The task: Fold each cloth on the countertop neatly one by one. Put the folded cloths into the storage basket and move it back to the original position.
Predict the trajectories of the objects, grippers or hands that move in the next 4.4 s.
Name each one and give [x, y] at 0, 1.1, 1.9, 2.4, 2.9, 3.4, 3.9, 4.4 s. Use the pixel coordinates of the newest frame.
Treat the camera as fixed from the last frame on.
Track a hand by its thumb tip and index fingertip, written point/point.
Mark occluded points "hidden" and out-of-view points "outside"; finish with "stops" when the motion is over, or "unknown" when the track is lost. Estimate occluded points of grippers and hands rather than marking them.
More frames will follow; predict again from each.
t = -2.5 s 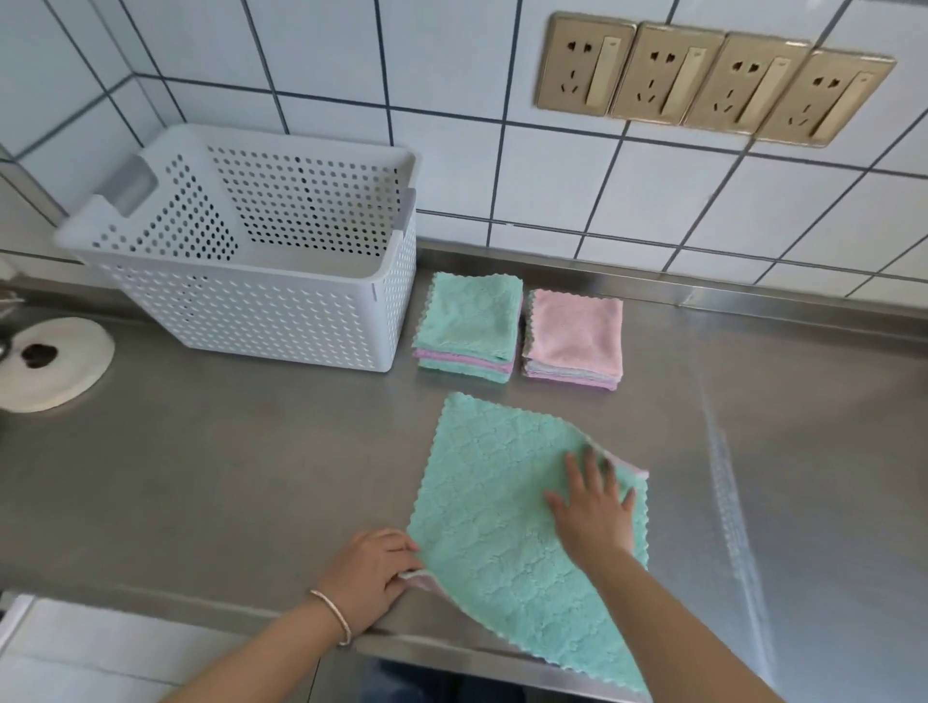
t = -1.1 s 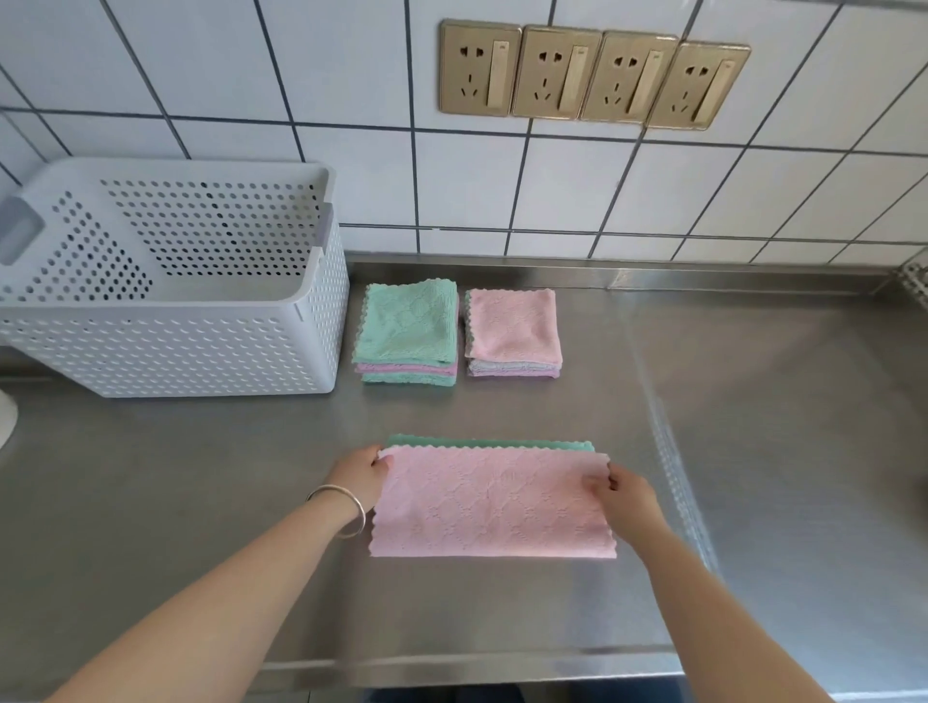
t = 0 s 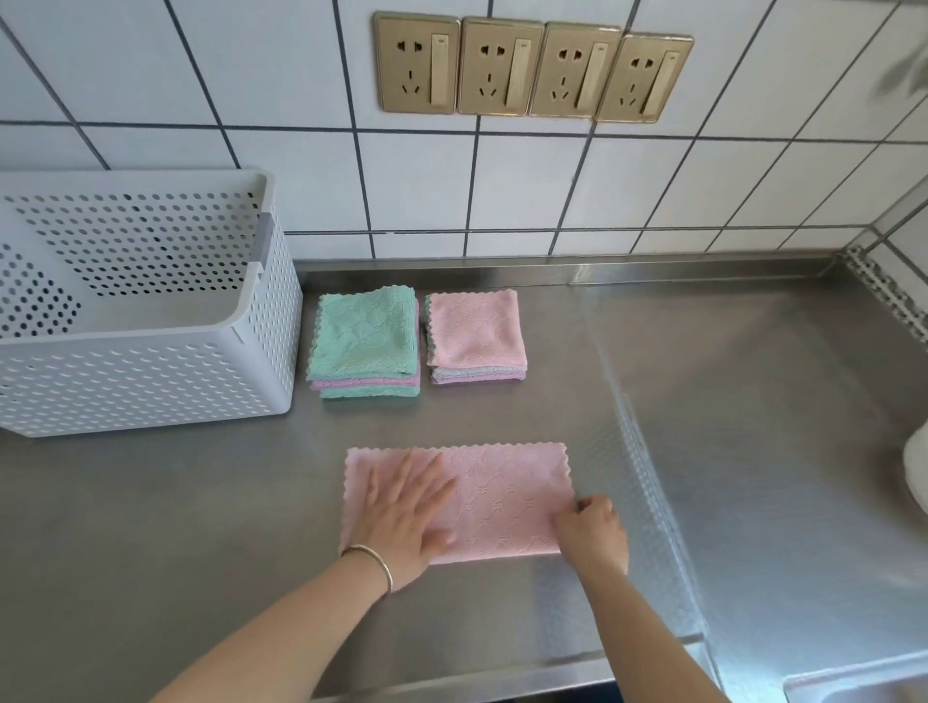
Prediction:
pink and green two-sided cloth: [464, 502] [403, 503] [404, 503] [414, 492] [478, 313] [480, 327] [478, 332] [494, 322]
pink-topped stack of folded cloths: [476, 335] [476, 335] [476, 335] [476, 335] [477, 337] [478, 339] [479, 341] [496, 332]
left hand: [444, 536]/[440, 493] [360, 490]/[364, 466] [374, 492]/[346, 493] [374, 475]/[353, 498] [449, 318]/[449, 287] [456, 338]/[447, 307] [464, 331]/[417, 307] [476, 314]/[452, 317]
right hand: [573, 519]/[584, 509] [416, 586]/[424, 510] [408, 513]/[420, 455] [453, 479]/[456, 490] [513, 298]/[521, 304] [512, 307]/[518, 312] [501, 313]/[519, 329] [518, 291]/[520, 322]

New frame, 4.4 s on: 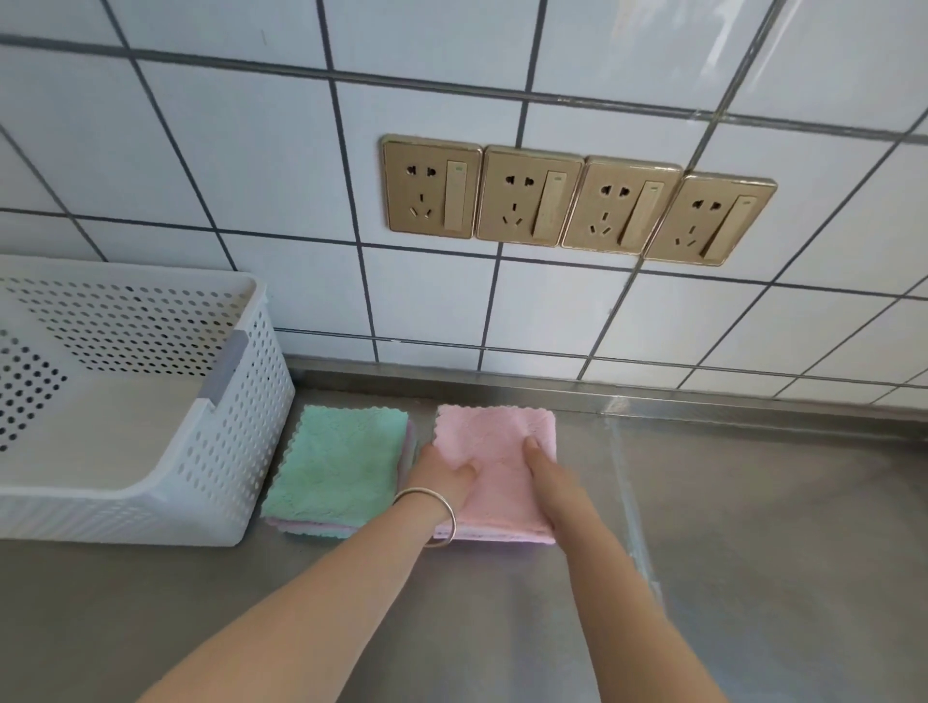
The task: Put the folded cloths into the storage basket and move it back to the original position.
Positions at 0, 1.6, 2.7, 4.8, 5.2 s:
pink and green two-sided cloth: [494, 468] [88, 412] [50, 406] stops
pink-topped stack of folded cloths: [494, 481] [100, 425] [65, 422] [73, 421] [73, 421]
green-topped stack of folded cloths: [338, 468] [338, 468] [338, 468] [47, 325] [136, 394]
left hand: [473, 458]/[447, 451] [42, 369]/[45, 374] [66, 397]/[90, 379] [12, 320]/[37, 324] [110, 379]/[127, 382]
right hand: [526, 438]/[528, 466] [120, 414]/[147, 425] [66, 400]/[109, 364] [148, 309]/[169, 325] [222, 381]/[243, 384]

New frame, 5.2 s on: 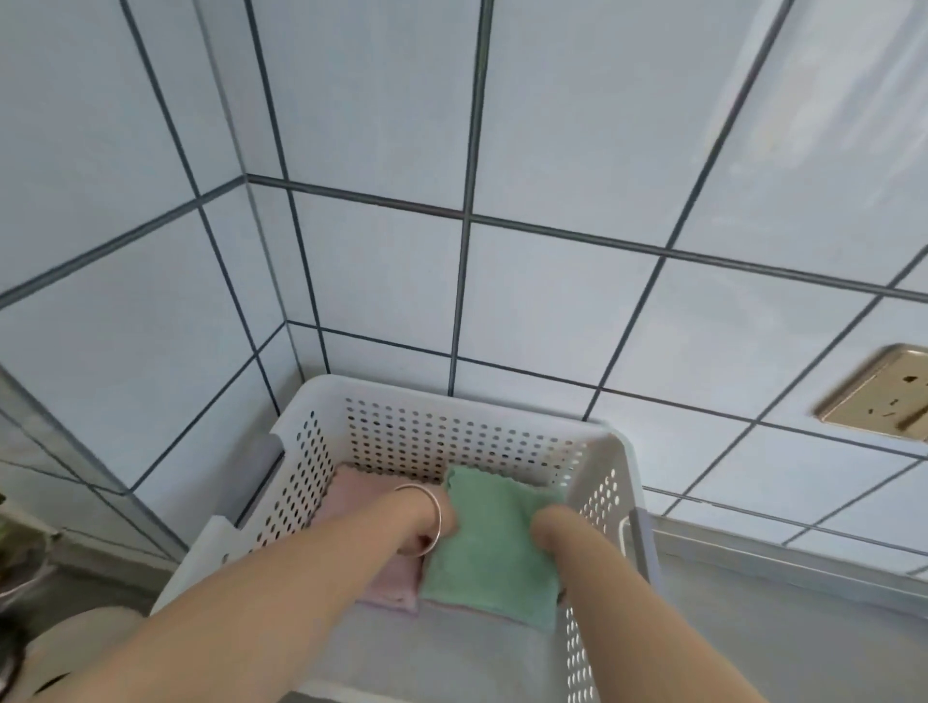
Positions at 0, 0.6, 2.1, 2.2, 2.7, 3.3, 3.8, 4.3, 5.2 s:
green-topped stack of folded cloths: [493, 548] [486, 550] [485, 569] stops
white perforated storage basket: [428, 558] [428, 558] [430, 573] [435, 576] [508, 681] hidden hidden hidden hidden
left hand: [454, 520]/[448, 516] [439, 524]/[431, 503] [288, 462]/[280, 419] [279, 480]/[267, 438] [278, 494]/[290, 499] outside unknown
right hand: [546, 531]/[544, 528] [526, 544]/[544, 538] [618, 535]/[647, 498] [626, 537]/[637, 507] [802, 640]/[782, 637] unknown

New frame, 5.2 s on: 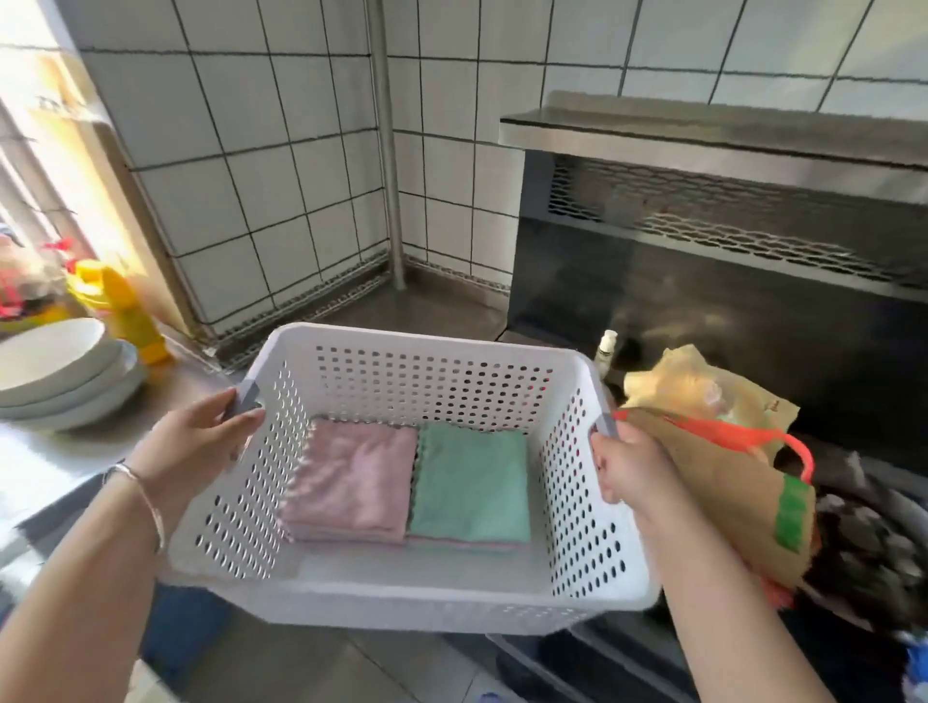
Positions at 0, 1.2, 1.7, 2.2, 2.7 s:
white perforated storage basket: [418, 481] [323, 334] [345, 317] [365, 301] [369, 296]
left hand: [272, 407]/[275, 391] [222, 340]/[218, 319] [260, 333]/[249, 320] [300, 312]/[285, 306] [306, 303]/[290, 299]
right hand: [592, 432]/[580, 433] [377, 278]/[380, 281] [374, 297]/[374, 290] [404, 276]/[410, 294] [411, 279]/[414, 290]

